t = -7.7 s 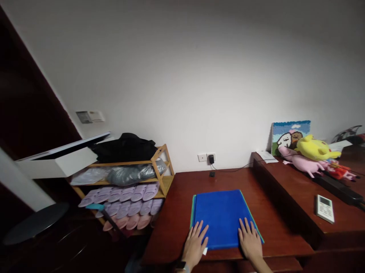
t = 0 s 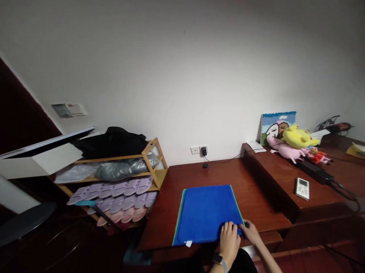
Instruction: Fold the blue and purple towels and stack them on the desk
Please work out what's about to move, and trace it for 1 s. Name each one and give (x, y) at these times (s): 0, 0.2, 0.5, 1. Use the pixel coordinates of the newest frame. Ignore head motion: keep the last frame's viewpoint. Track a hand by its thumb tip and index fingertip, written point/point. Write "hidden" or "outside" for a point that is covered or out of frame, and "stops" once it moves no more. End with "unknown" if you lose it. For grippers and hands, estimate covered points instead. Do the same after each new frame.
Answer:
blue towel: (208, 213) (209, 213) (209, 214) (200, 214)
left hand: (236, 236)/(239, 229) (235, 236)/(239, 230) (233, 236)/(237, 229) (218, 221)/(216, 222)
right hand: (239, 222)/(238, 223) (235, 208)/(235, 213) (229, 191)/(231, 195) (213, 180)/(215, 180)

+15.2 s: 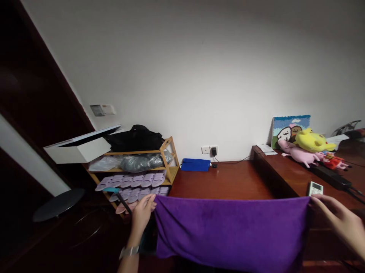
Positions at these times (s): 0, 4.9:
purple towel: (231, 231) (179, 211)
left hand: (155, 194)/(154, 196) (150, 238)/(150, 240)
right hand: (308, 196)/(308, 194) (181, 177)/(185, 180)

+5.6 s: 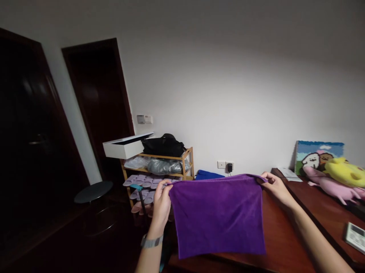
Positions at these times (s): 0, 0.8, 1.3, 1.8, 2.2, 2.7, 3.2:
purple towel: (220, 215) (244, 232) (256, 241) (257, 229) (236, 215) (233, 225) (230, 226)
left hand: (173, 186)/(170, 184) (193, 198)/(194, 192) (204, 194)/(204, 191) (210, 198)/(209, 196) (203, 200)/(203, 201) (217, 219)/(218, 212) (215, 238)/(217, 226)
right hand: (258, 180)/(260, 183) (306, 201)/(301, 199) (313, 216)/(309, 214) (308, 205)/(307, 203) (243, 179)/(243, 177) (248, 229)/(249, 221) (243, 204)/(241, 199)

